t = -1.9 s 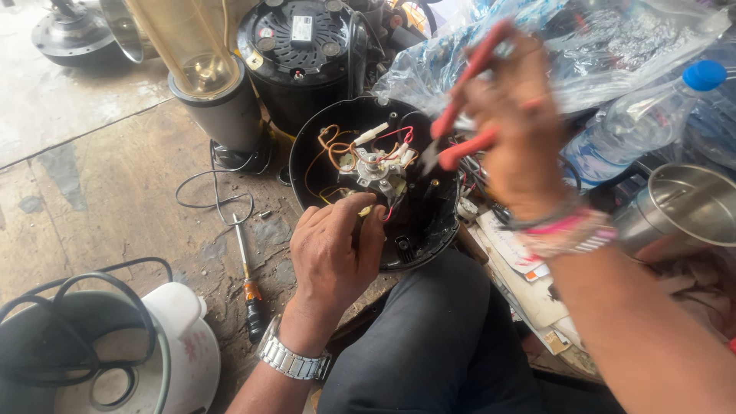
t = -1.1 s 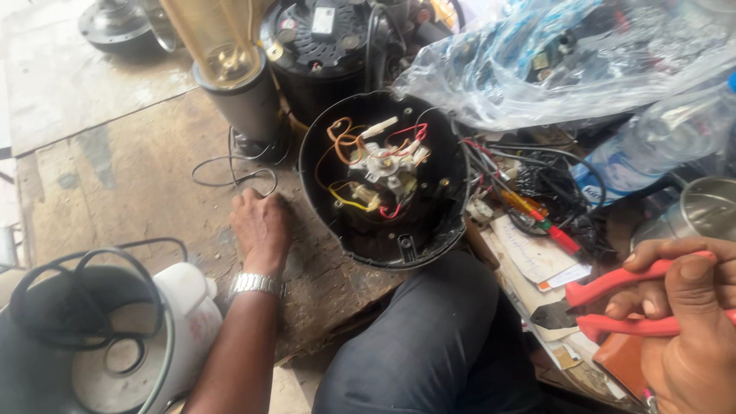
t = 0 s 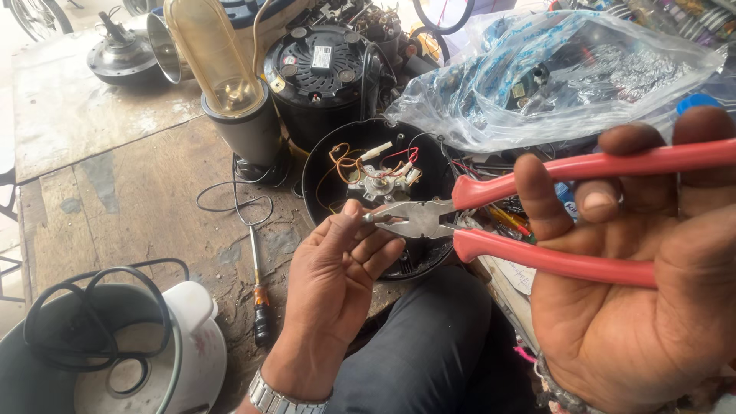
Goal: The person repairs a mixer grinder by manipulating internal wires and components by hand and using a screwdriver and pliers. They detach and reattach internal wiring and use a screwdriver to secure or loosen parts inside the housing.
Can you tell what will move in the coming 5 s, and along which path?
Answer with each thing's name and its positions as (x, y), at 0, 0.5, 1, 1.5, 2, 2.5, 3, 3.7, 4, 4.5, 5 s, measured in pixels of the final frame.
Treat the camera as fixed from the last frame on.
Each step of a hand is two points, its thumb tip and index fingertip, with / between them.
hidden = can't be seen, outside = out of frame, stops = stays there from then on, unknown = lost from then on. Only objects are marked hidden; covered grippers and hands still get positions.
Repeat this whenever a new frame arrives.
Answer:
red-handled pliers: (529, 219) (522, 213) (512, 210) (528, 210) (420, 163) (352, 130) (343, 136) (346, 139) (355, 143) (513, 104) (534, 218)
small metal screw: (369, 219) (374, 217) (372, 217) (388, 227) hidden hidden hidden hidden hidden hidden hidden
left hand: (348, 206)/(365, 213) (351, 206)/(368, 213) (347, 206)/(371, 214) (334, 201)/(312, 182) (375, 144)/(372, 132) (348, 145)/(349, 121) (348, 136)/(353, 119) (347, 130)/(352, 116) (348, 130)/(352, 120) (370, 141)/(364, 135) (265, 174)/(266, 172)
right hand: (684, 250)/(628, 211) (654, 238)/(613, 194) (636, 215)/(610, 172) (664, 179)/(635, 130) (456, 122)/(441, 82) (318, 143)/(315, 103) (310, 149)/(309, 110) (312, 155)/(311, 114) (320, 162)/(319, 124) (577, 105)/(585, 38) (507, 223)/(525, 214)

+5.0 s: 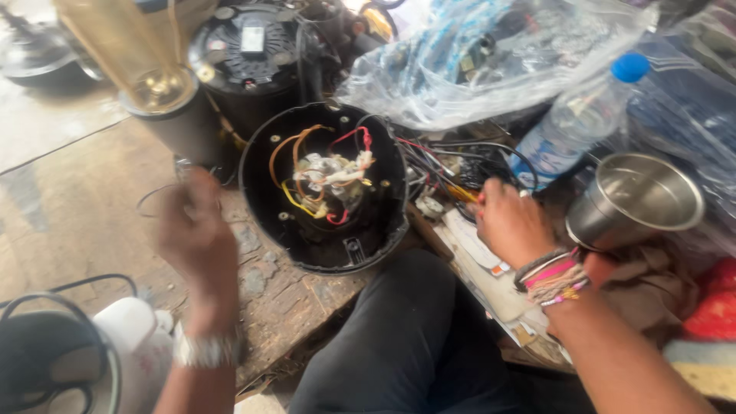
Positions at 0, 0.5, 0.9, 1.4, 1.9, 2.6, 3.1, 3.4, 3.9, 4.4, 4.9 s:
red-handled pliers: (483, 204) (495, 235) stops
black and orange screwdriver: (227, 286) (225, 282) (269, 310) (490, 280) (421, 133) (393, 136) (385, 138) (382, 142) (377, 131) (376, 128) (380, 133)
open black mixer housing with motor and wires: (325, 187) (325, 187) (325, 187) (325, 187) (339, 195) (350, 184) stops
left hand: (206, 178)/(208, 175) (239, 292)/(236, 272) (284, 309)/(259, 286) (359, 323)/(323, 266) (298, 146)/(273, 115) (308, 143)/(285, 113) (308, 142)/(285, 114) (309, 142)/(286, 113) (319, 140)/(290, 113) (333, 148)/(297, 120) (346, 157)/(315, 133)
right hand: (473, 204)/(489, 193) (479, 252)/(491, 217) (337, 395)/(345, 332) (490, 324)/(510, 276) (438, 120)/(475, 28) (397, 123)/(414, 62) (386, 130)/(400, 69) (386, 137)/(393, 80) (372, 125)/(365, 48) (363, 125)/(362, 50) (375, 121)/(372, 51)

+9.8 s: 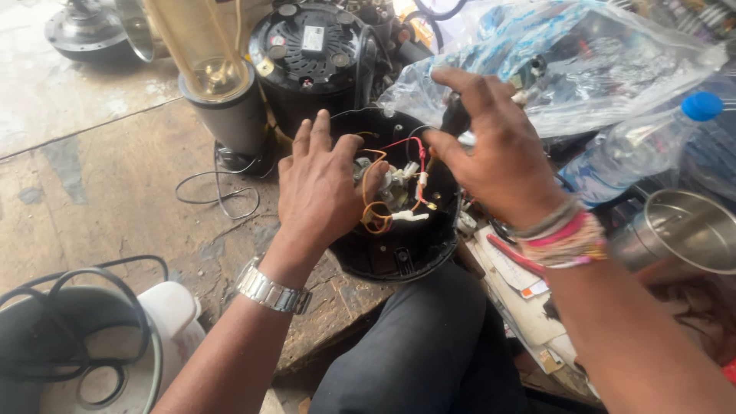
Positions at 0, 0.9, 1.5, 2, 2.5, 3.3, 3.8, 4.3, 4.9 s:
right hand: (423, 136)/(439, 72) (423, 137)/(437, 77) (422, 138)/(436, 78) (417, 135)/(420, 79) (425, 145)/(431, 85) (432, 139)/(436, 80) (425, 140)/(425, 76) (424, 145)/(426, 87) (429, 151)/(428, 87)

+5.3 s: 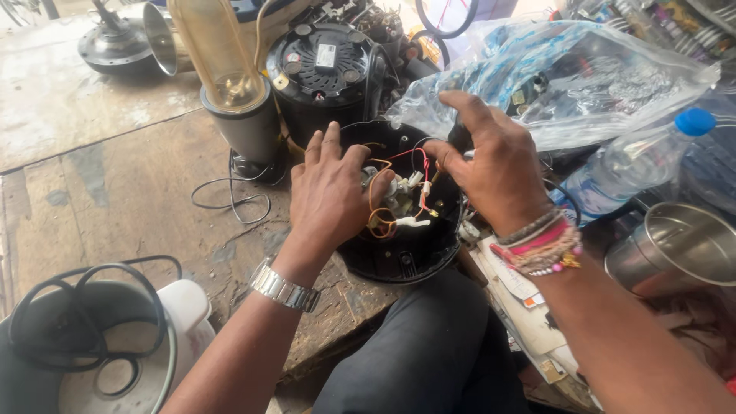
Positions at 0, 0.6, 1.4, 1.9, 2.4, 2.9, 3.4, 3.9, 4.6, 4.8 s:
black and orange screwdriver: (443, 164) (446, 156) (446, 157) (444, 158) (440, 157) (449, 155) (452, 163) (515, 98) (381, 175) (384, 173)
open black mixer housing with motor and wires: (388, 201) (388, 201) (388, 201) (388, 201) (388, 201) (388, 201) (397, 205) (397, 208) (402, 187) (404, 194)
left hand: (392, 171)/(366, 146) (391, 174)/(365, 147) (390, 173)/(365, 152) (391, 174)/(366, 154) (391, 171)/(365, 150) (389, 175)/(363, 151) (359, 156)/(349, 137) (305, 182)/(313, 166) (327, 181)/(333, 156) (328, 167)/(340, 149)
right hand: (427, 149)/(444, 98) (434, 133)/(467, 110) (446, 139)/(469, 122) (441, 149)/(457, 125) (445, 153)/(450, 126) (443, 144)/(462, 108) (450, 153)/(467, 97) (548, 98)/(610, 18) (371, 200)/(354, 134) (368, 194)/(356, 128)

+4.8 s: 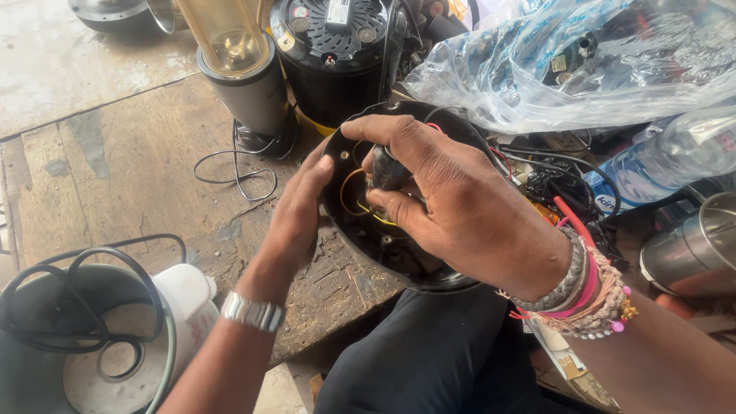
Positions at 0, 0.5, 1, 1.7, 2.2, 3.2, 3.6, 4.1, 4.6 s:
black and orange screwdriver: (384, 181) (383, 177) (382, 176) (377, 188) (377, 186) (372, 184) (371, 185) (347, 195) (344, 191)
left hand: (324, 161)/(339, 137) (329, 144)/(357, 127) (329, 145)/(357, 129) (329, 146)/(357, 130) (328, 145)/(354, 129) (328, 146)/(354, 131) (328, 148)/(354, 131) (325, 150)/(354, 145) (322, 149)/(351, 137)
right hand: (366, 203)/(350, 125) (367, 195)/(364, 121) (368, 189)/(371, 125) (359, 203)/(346, 139) (358, 202)/(348, 137) (352, 203)/(342, 137) (352, 204)/(342, 140) (331, 209)/(307, 127) (337, 191)/(300, 114)

